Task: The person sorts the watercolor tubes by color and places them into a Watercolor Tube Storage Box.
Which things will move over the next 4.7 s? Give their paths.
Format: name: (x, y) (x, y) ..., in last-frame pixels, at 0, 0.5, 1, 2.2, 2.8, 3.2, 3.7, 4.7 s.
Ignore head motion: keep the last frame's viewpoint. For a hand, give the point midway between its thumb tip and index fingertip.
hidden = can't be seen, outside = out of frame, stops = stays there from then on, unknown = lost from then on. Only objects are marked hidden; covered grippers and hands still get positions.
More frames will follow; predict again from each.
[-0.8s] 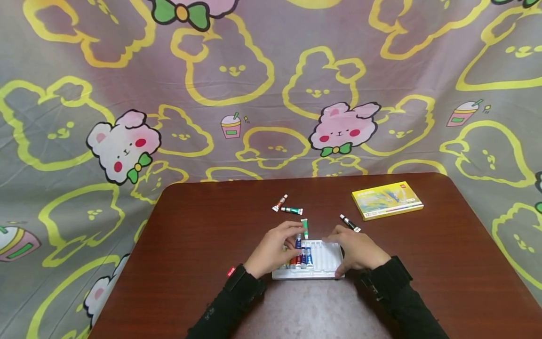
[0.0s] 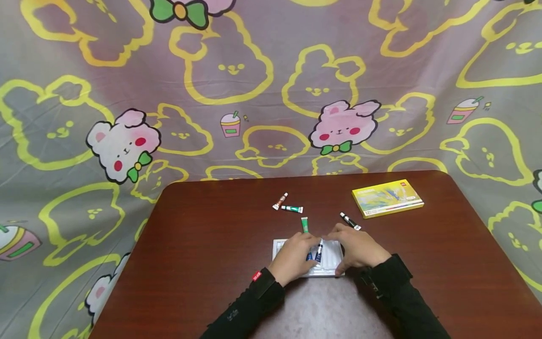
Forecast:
dark blue-violet paint tube: (318, 254) (326, 254) (326, 251) (311, 240) (314, 248) (313, 250) (313, 252) (314, 255)
left hand: (307, 247) (310, 248) (310, 244) (302, 238) (304, 247) (304, 246) (303, 248) (280, 254)

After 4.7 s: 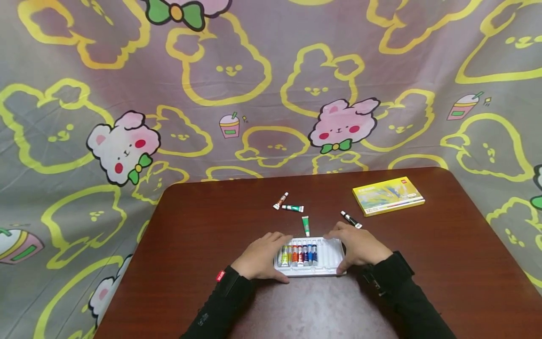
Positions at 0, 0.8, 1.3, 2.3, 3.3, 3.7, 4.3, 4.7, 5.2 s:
light green paint tube: (306, 225) (306, 225) (312, 230) (327, 217) (328, 226) (331, 228) (326, 226) (324, 227) (323, 231)
right hand: (314, 252) (310, 229) (297, 228) (311, 214) (308, 225) (311, 219) (311, 218) (308, 225) (306, 230)

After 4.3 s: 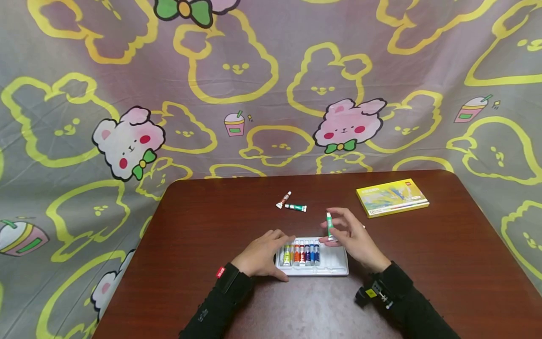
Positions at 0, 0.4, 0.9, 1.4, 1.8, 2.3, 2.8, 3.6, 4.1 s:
light green paint tube: (329, 226) (327, 228) (326, 231) (322, 250) (323, 252) stops
right hand: (314, 218) (311, 225) (309, 230) (305, 248) (307, 251) (307, 251) (307, 251) (288, 209) (294, 215)

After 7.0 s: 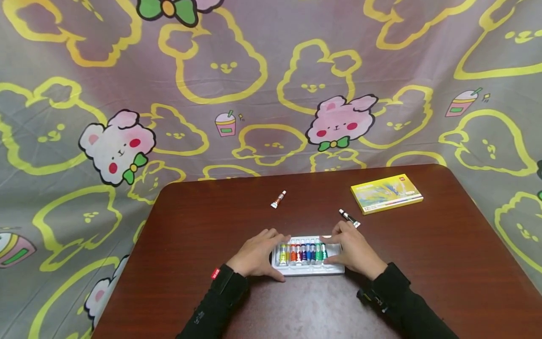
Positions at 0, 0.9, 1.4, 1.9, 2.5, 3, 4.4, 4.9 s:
brown paint tube: (279, 199) (279, 199) (279, 199) (279, 199) (279, 199) (282, 198) (281, 222) (286, 224)
left hand: (277, 255) (277, 255) (277, 255) (277, 251) (264, 199) (272, 197) (275, 218) (278, 233)

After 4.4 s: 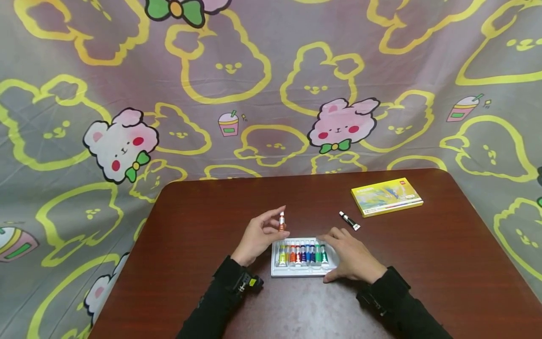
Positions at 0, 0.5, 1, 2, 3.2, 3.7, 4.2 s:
brown paint tube: (282, 222) (287, 225) (310, 231) (316, 237) (330, 229) (328, 249) (329, 253)
left hand: (275, 219) (278, 234) (295, 238) (297, 247) (272, 255) stops
right hand: (305, 256) (305, 255) (305, 256) (306, 233) (312, 226) (311, 246) (311, 248)

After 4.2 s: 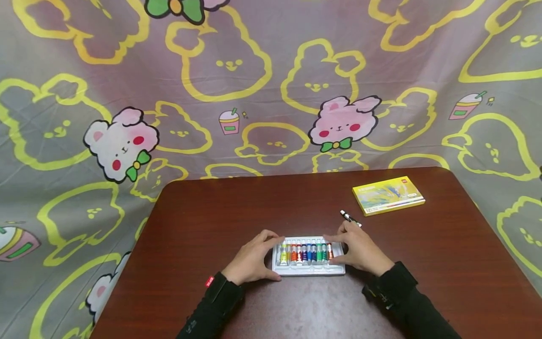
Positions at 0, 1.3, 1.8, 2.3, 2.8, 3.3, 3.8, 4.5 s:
right hand: (312, 247) (323, 230) (333, 223) (337, 222) (329, 211) (331, 207) stops

